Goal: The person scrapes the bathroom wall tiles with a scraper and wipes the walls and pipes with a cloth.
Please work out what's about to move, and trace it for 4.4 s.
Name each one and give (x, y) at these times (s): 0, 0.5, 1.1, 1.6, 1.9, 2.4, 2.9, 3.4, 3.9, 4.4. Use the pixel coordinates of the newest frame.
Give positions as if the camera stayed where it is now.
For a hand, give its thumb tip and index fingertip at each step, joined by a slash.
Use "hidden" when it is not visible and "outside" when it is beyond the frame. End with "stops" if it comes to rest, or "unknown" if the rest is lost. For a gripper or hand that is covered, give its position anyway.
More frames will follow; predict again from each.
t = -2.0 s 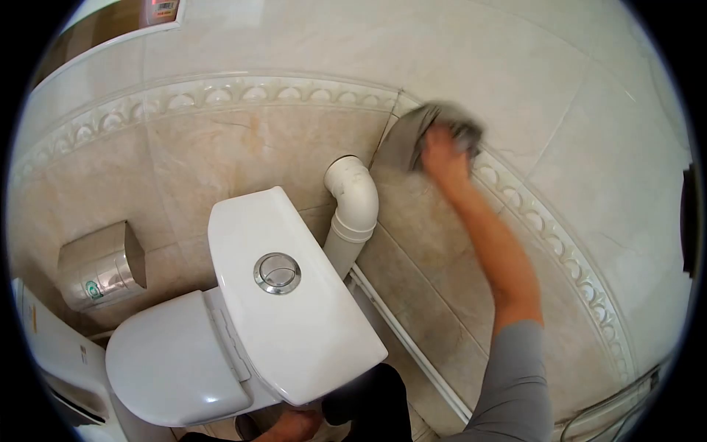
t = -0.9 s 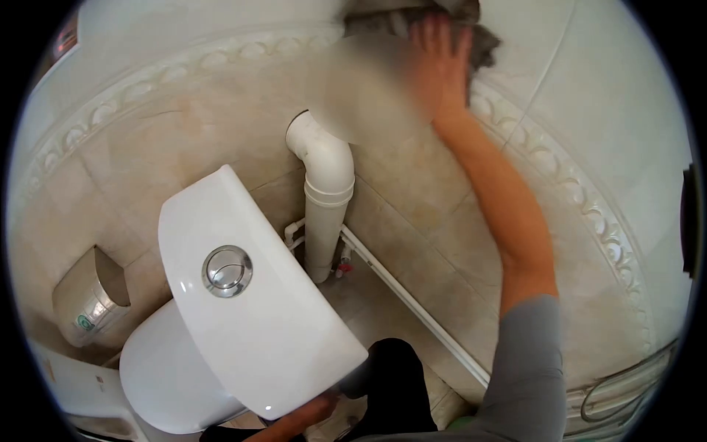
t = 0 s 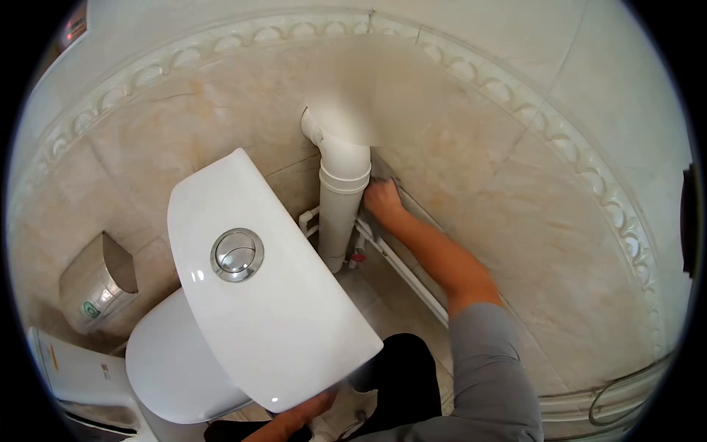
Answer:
grey cleaning cloth: (379, 182) (469, 286) (408, 233) (471, 206) (512, 302) (520, 303) (527, 332) (532, 322) (532, 322) (527, 321)
black and yellow long-handled scraper: hidden hidden hidden outside outside outside outside outside (407, 356) (400, 294)
left hand: (334, 388)/(338, 381) (339, 400)/(344, 391) (369, 429)/(375, 420) outside outside outside outside outside (425, 369)/(416, 343) (408, 286)/(395, 261)
right hand: (370, 203)/(371, 192) (481, 304)/(481, 286) (430, 261)/(426, 243) (508, 224)/(512, 207) (539, 304)/(541, 290) (546, 301)/(551, 288) (549, 333)/(555, 324) (542, 325)/(545, 319) stops

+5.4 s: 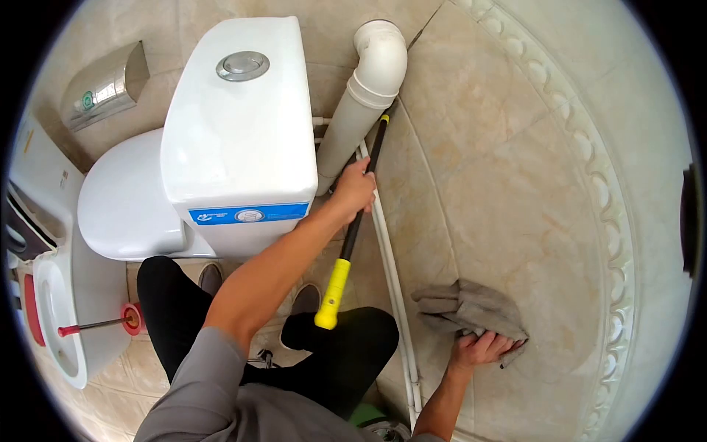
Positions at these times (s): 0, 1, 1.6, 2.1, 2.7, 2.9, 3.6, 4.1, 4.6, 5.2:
grey cleaning cloth: (473, 313) (375, 144) (459, 173) (497, 333) (493, 327) (491, 328) (472, 14) (401, 165) outside outside
black and yellow long-handled scraper: (363, 197) (298, 293) (307, 277) (400, 177) (421, 201) (413, 151) (300, 290) (295, 293) (303, 299) hidden
left hand: (373, 175)/(368, 157) (278, 312)/(287, 291) (296, 300)/(301, 265) (414, 159)/(414, 134) (440, 175)/(441, 135) (432, 130)/(427, 102) (297, 295)/(305, 266) (294, 295)/(300, 273) (288, 309)/(296, 295) (274, 318)/(285, 288)
right hand: (487, 331)/(492, 324) (374, 149)/(373, 139) (461, 170)/(458, 154) (503, 352)/(510, 335) (509, 345)/(509, 335) (507, 347)/(509, 335) (492, 16)/(491, 2) (402, 167)/(403, 161) outside outside

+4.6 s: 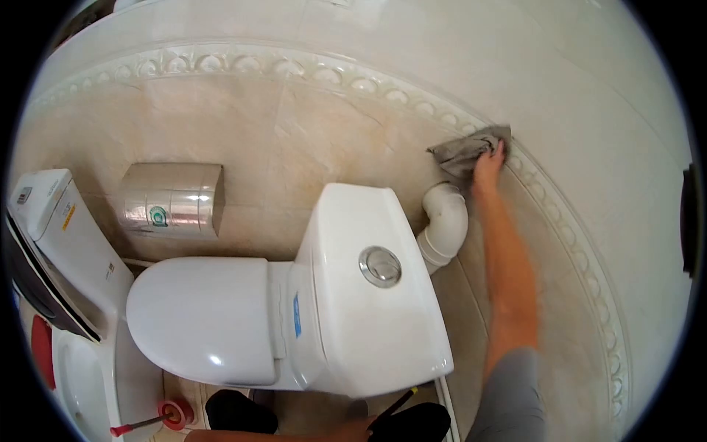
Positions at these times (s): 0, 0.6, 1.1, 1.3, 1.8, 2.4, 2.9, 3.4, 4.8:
grey cleaning cloth: (470, 151) (430, 114) (389, 130) (466, 144) (596, 232) (437, 353) (437, 348) (436, 345) (455, 278)
black and yellow long-handled scraper: (381, 418) hidden hidden hidden outside (356, 257) (393, 210) (394, 196) (342, 185)
left hand: (371, 427)/(374, 415) (365, 436)/(370, 412) (367, 434)/(377, 409) (370, 433)/(380, 410) outside (340, 278)/(376, 227) (389, 219)/(410, 184) (384, 214)/(407, 182) (316, 219)/(350, 171)
right hand: (486, 150)/(499, 135) (412, 127)/(420, 92) (389, 152)/(379, 122) (460, 154)/(464, 128) (604, 243)/(616, 221) (454, 352)/(453, 339) (453, 347)/(446, 336) (451, 344)/(444, 332) (470, 267)/(473, 250)

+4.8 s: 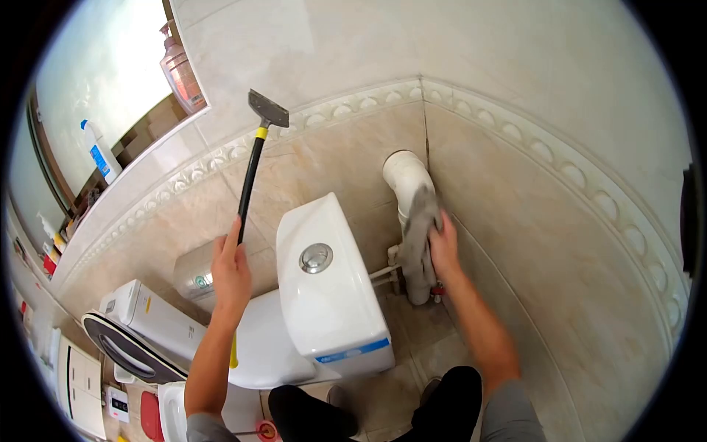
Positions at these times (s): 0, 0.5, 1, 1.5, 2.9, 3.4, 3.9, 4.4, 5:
grey cleaning cloth: (419, 241) (299, 140) (418, 127) (426, 253) (449, 251) (513, 207) (494, 131) (466, 111) (398, 104)
black and yellow long-handled scraper: (241, 227) (201, 229) (250, 183) (291, 142) (330, 151) (296, 212) (309, 223) (282, 238) (238, 253)
left hand: (239, 251)/(237, 219) (199, 256)/(197, 230) (246, 192)/(255, 163) (282, 160)/(296, 131) (332, 157)/(340, 129) (295, 221)/(301, 190) (303, 240)/(308, 209) (274, 267)/(274, 234) (235, 280)/(231, 262)
right hand: (427, 225)/(430, 206) (302, 156)/(289, 143) (417, 127)/(420, 108) (431, 257)/(437, 238) (449, 250)/(458, 235) (491, 225)/(500, 204) (477, 144)/(482, 139) (461, 119)/(462, 109) (386, 98)/(392, 99)

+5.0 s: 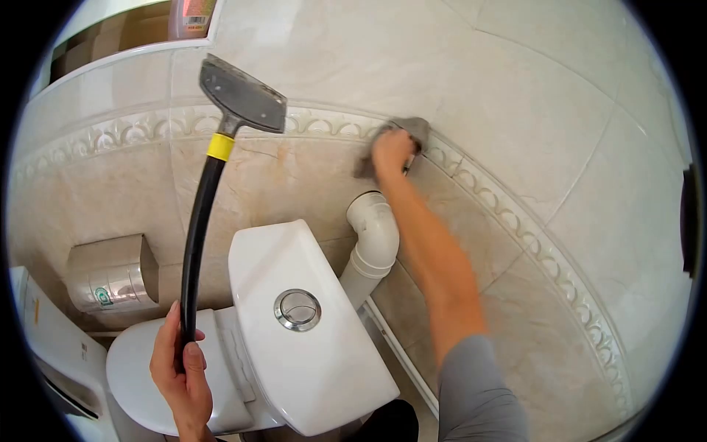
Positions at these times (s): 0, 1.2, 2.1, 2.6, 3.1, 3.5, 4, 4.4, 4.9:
grey cleaning cloth: (394, 145) (340, 224) (272, 179) (193, 178) (231, 75) (272, 52) (413, 140) (251, 167) (344, 195)
black and yellow long-handled scraper: (189, 293) (164, 295) (121, 296) (89, 295) (100, 291) (117, 285) (132, 281) (156, 282) (188, 283)
left hand: (188, 340)/(175, 306) (170, 342)/(152, 307) (131, 337)/(110, 302) (102, 340)/(84, 306) (115, 337)/(96, 303) (134, 340)/(114, 304) (147, 330)/(126, 295) (177, 323)/(152, 290) (198, 324)/(183, 291)
right hand: (387, 134)/(389, 137) (356, 229)/(347, 205) (281, 198)/(262, 187) (215, 191)/(184, 189) (224, 100)/(229, 52) (235, 64)/(262, 19) (406, 129)/(434, 132) (265, 199)/(245, 175) (346, 213)/(332, 198)

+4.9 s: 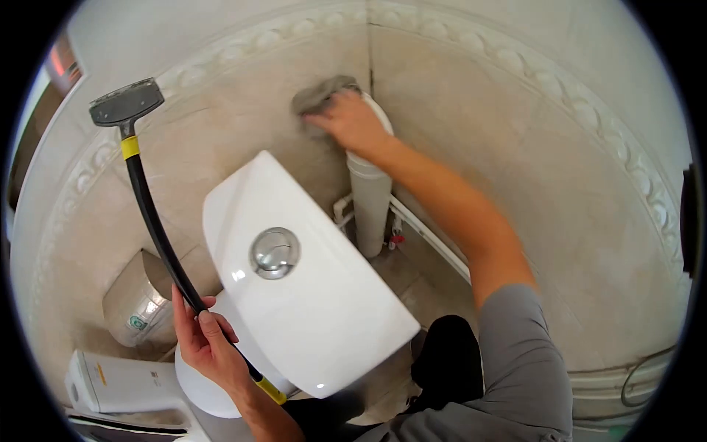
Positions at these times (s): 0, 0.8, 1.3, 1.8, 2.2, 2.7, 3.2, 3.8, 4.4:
grey cleaning cloth: (326, 102) (301, 211) (297, 232) (315, 252) (322, 218) (334, 230) (322, 222) (454, 219) (525, 311)
black and yellow long-handled scraper: (177, 274) (151, 291) (157, 289) (164, 292) (178, 290) (185, 288) (184, 283) (200, 292) (204, 277)
left hand: (201, 310)/(176, 284) (177, 330)/(156, 304) (182, 326)/(160, 302) (187, 323)/(165, 297) (194, 315)/(174, 289) (199, 315)/(180, 287) (197, 308)/(176, 283) (204, 305)/(187, 276) (208, 303)/(193, 273)
right hand: (337, 120)/(313, 110) (299, 207)/(311, 197) (302, 251)/(294, 246) (321, 270)/(314, 259) (315, 219)/(335, 197) (333, 253)/(329, 226) (330, 224)/(335, 201) (435, 232)/(431, 210) (520, 333)/(512, 316)

